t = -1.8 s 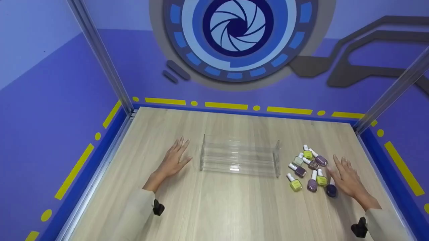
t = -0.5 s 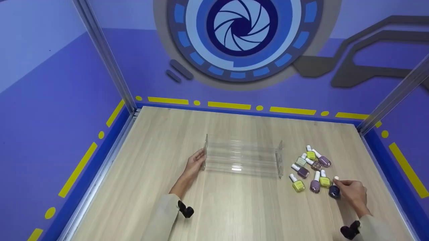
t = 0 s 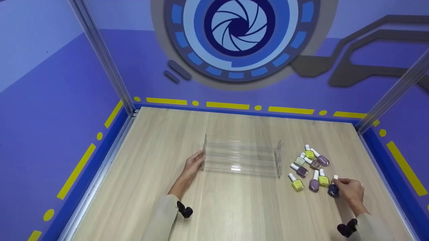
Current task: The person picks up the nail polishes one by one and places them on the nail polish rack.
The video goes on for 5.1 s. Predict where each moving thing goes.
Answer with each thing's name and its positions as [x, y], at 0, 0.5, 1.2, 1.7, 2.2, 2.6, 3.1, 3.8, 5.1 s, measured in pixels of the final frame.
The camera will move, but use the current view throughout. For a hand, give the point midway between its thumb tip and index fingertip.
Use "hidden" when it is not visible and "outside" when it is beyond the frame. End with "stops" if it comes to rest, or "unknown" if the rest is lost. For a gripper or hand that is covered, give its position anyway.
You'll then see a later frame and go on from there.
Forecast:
dark navy nail polish bottle: [334, 188] [337, 186] [338, 182] [337, 175] [322, 166] [309, 162] [302, 159] [288, 151] [246, 146]
right hand: [338, 182] [340, 180] [346, 176] [341, 171] [327, 162] [314, 158] [307, 155] [293, 148] [251, 144]

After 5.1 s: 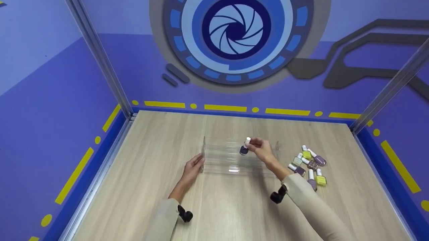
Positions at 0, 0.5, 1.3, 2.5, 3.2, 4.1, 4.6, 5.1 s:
dark navy nail polish bottle: [245, 148] [235, 143] [227, 138] [217, 141] stops
right hand: [249, 146] [239, 142] [231, 137] [220, 141] [242, 136] [298, 134] [314, 139] [321, 147]

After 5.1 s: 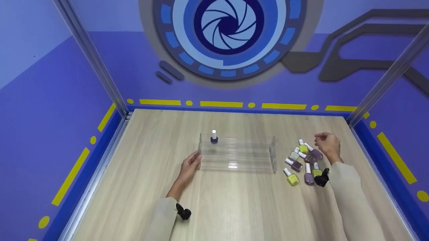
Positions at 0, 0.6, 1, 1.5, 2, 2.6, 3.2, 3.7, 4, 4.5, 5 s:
mauve nail polish bottle with long white cap: [314, 153] [314, 153] [314, 153] [314, 150] [315, 150] [321, 151] [326, 154] [326, 151] [316, 145] [293, 144] [277, 143]
right hand: [318, 140] [318, 147] [316, 150] [315, 152] [318, 154] [322, 152] [328, 151] [327, 150] [317, 145] [296, 141] [280, 142]

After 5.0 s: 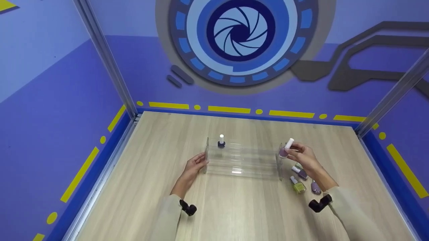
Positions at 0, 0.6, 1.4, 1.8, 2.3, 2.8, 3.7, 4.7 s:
mauve nail polish bottle with long white cap: [286, 150] [263, 152] [243, 151] [236, 151] [234, 151] [233, 150] [222, 153] [220, 155]
right hand: [288, 149] [266, 152] [245, 152] [238, 152] [236, 152] [235, 152] [225, 155] [225, 155]

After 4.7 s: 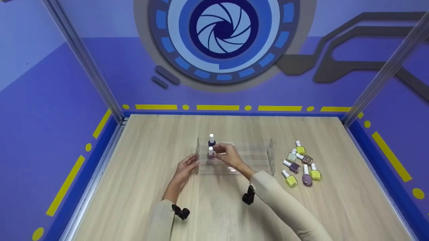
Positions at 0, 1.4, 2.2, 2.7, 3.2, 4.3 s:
mauve nail polish bottle with long white cap: [306, 177] [306, 177] [307, 178] [307, 177] [308, 175] [305, 165]
right hand: [216, 154] [303, 165] [310, 174] [308, 174] [311, 171] [308, 161]

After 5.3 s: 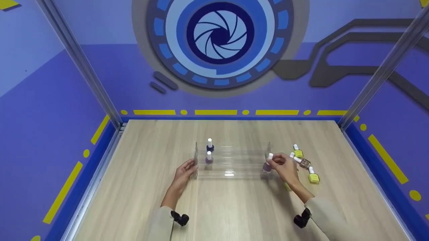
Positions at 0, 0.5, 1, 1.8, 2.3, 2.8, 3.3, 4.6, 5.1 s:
mauve nail polish bottle with long white cap: [267, 165] [253, 165] [241, 164] [217, 165] [210, 172] stops
right hand: [271, 162] [256, 163] [243, 162] [222, 164] [213, 170] [210, 172] [216, 168] [306, 152] [318, 169]

